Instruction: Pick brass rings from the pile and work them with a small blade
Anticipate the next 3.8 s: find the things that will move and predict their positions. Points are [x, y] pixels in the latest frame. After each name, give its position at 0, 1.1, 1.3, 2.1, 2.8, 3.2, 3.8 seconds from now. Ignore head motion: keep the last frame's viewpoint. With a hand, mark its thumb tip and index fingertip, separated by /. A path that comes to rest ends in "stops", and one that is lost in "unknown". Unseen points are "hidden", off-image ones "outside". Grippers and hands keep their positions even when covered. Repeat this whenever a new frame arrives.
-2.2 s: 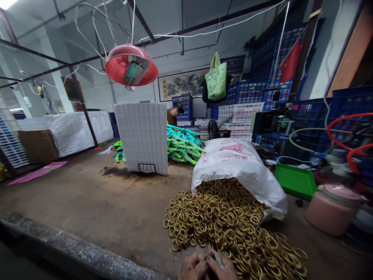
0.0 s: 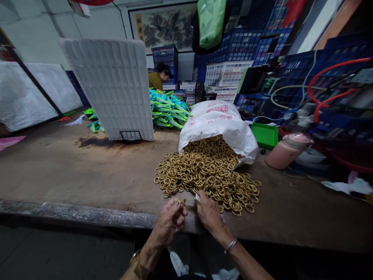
small blade with white-wrapped handle: [197, 198] [197, 196] [195, 200] [195, 198] [195, 202] [196, 202] [189, 209]
handful of brass rings: [181, 206] [174, 216] [179, 215] hidden hidden hidden hidden
brass ring: hidden [183, 204] [184, 205] [184, 208] [187, 212] [186, 210] [183, 207]
left hand: [180, 201]/[181, 209] [180, 203]/[181, 199] [185, 206]/[184, 201] [185, 204]/[183, 207] [187, 209]/[186, 215] [186, 209]/[186, 217] [185, 205]/[184, 209]
right hand: [201, 200]/[197, 198] [189, 195]/[188, 203] [186, 199]/[186, 204] [188, 202]/[187, 204] [188, 203]/[188, 207] [189, 203]/[188, 208] [195, 215]/[189, 214]

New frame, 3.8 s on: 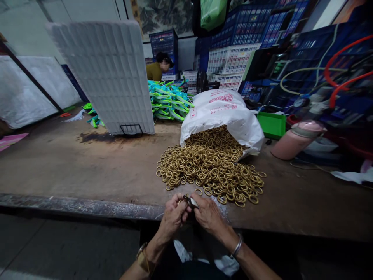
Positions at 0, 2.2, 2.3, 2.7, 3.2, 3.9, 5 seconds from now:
small blade with white-wrapped handle: [192, 201] hidden [197, 194] [196, 194] [196, 192] [190, 202] [189, 176]
left hand: [188, 199]/[187, 202] [186, 196]/[185, 199] [187, 197]/[185, 197] [186, 198]/[185, 202] [186, 199]/[185, 202] [184, 198]/[183, 202] [176, 202]/[179, 201]

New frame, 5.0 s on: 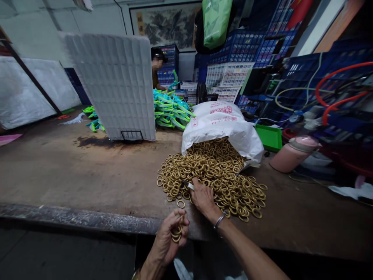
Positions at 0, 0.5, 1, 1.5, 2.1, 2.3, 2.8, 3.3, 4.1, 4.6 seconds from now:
small blade with white-wrapped handle: [191, 186] [195, 190] [203, 203] [199, 207] [194, 215] [193, 215] [197, 203] [182, 201] [199, 209] [208, 211]
handful of brass rings: [176, 233] [176, 226] hidden hidden hidden hidden [180, 238] [164, 231] hidden hidden
brass ring: hidden hidden [190, 210] [189, 213] [188, 213] [187, 214] [186, 218] hidden hidden hidden
brass ring: [181, 204] [181, 204] [181, 204] [181, 204] [181, 204] [181, 204] [181, 204] [184, 208] [189, 215] [199, 218]
left hand: [179, 215]/[182, 214] [181, 208]/[181, 214] [193, 217]/[198, 216] [190, 214]/[190, 219] [188, 211]/[187, 217] [189, 212]/[187, 218] [183, 218]/[185, 227] [165, 214]/[168, 218] [190, 215]/[191, 222] [198, 217]/[197, 227]
right hand: [194, 188]/[193, 185] [197, 192]/[195, 192] [194, 209]/[195, 209] [190, 209]/[192, 214] [198, 220]/[193, 220] [199, 223]/[191, 219] [201, 209]/[196, 208] [183, 205]/[182, 201] [193, 208]/[194, 217] [202, 212]/[200, 218]

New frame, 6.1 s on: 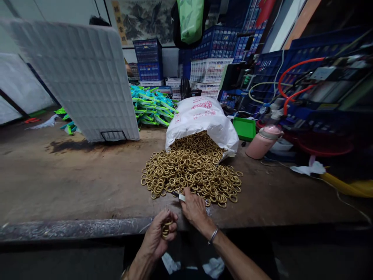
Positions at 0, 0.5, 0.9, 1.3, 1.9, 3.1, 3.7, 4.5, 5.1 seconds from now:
small blade with white-wrapped handle: [181, 197] [186, 210] [187, 205] [189, 204] [181, 214] [174, 192] [187, 204] [189, 212] [183, 212]
handful of brass rings: [166, 229] [168, 231] [169, 233] [171, 235] hidden [163, 236] [168, 229] [173, 232] hidden
brass ring: hidden hidden hidden hidden hidden hidden [176, 210] [179, 214] [176, 220]
left hand: [170, 209]/[171, 214] [174, 208]/[175, 214] [177, 210]/[178, 220] [175, 212]/[177, 220] [173, 211]/[172, 218] [167, 215]/[171, 216] [170, 209]/[172, 215] [175, 210]/[178, 218] [176, 219]/[177, 229]
right hand: [185, 198]/[184, 196] [180, 209]/[180, 211] [180, 206]/[181, 213] [181, 206]/[181, 215] [188, 222]/[179, 219] [177, 195]/[177, 190] [179, 204]/[181, 208] [184, 210]/[184, 215] [190, 219]/[184, 215]

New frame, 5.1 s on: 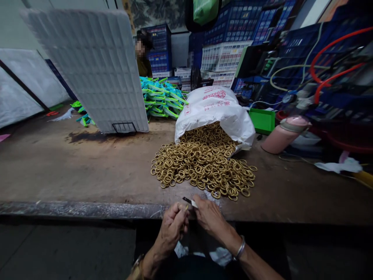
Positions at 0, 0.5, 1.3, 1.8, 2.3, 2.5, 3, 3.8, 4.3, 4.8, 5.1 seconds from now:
small blade with white-wrapped handle: [192, 202] [199, 190] [206, 195] [202, 195] [201, 195] [200, 195] [192, 204] [194, 196] [191, 184] [193, 188] [199, 192]
brass ring: hidden hidden [196, 201] [191, 203] [192, 203] [191, 204] [187, 202] [188, 205] [181, 205] [178, 208] hidden
left hand: [186, 208]/[187, 217] [205, 234]/[202, 248] [190, 207]/[188, 198] [188, 203]/[189, 208] [191, 201]/[192, 213] [192, 203]/[193, 210] [189, 200]/[188, 207] [187, 206]/[189, 215] [182, 204]/[183, 201] [181, 194]/[181, 198] [190, 198]/[191, 193]
right hand: [199, 209]/[193, 205] [208, 193]/[203, 189] [197, 198]/[201, 204] [194, 198]/[196, 205] [192, 199]/[195, 203] [192, 200]/[194, 203] [199, 211]/[192, 209] [200, 200]/[196, 200] [198, 188]/[195, 183] [199, 192]/[194, 191] [191, 195]/[193, 200]

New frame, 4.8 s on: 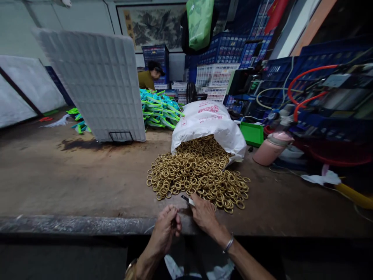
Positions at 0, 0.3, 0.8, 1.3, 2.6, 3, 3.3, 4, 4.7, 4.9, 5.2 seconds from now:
small blade with white-wrapped handle: [189, 201] [196, 204] [193, 204] [194, 206] [184, 217] [191, 199] [187, 197] [193, 204] [193, 210] [188, 213] [188, 214]
brass ring: [174, 222] hidden hidden hidden hidden [172, 236] [171, 231] hidden hidden hidden hidden
brass ring: hidden [184, 209] [184, 212] [184, 216] [178, 216] [176, 218] [175, 217] hidden hidden hidden hidden
left hand: [177, 206]/[177, 211] [187, 211]/[187, 205] [183, 210]/[182, 214] [183, 213]/[183, 213] [181, 212]/[179, 220] [177, 214]/[179, 221] [174, 212]/[178, 212] [183, 208]/[183, 216] [180, 210]/[180, 217] [180, 209]/[180, 216] [182, 211]/[180, 221]
right hand: [195, 205]/[190, 203] [187, 207]/[189, 213] [186, 206]/[188, 215] [186, 209]/[190, 217] [192, 221]/[185, 216] [193, 200]/[192, 198] [192, 201]/[189, 197] [185, 205]/[186, 208] [190, 211]/[188, 215] [193, 220]/[186, 218] [193, 221]/[186, 217]

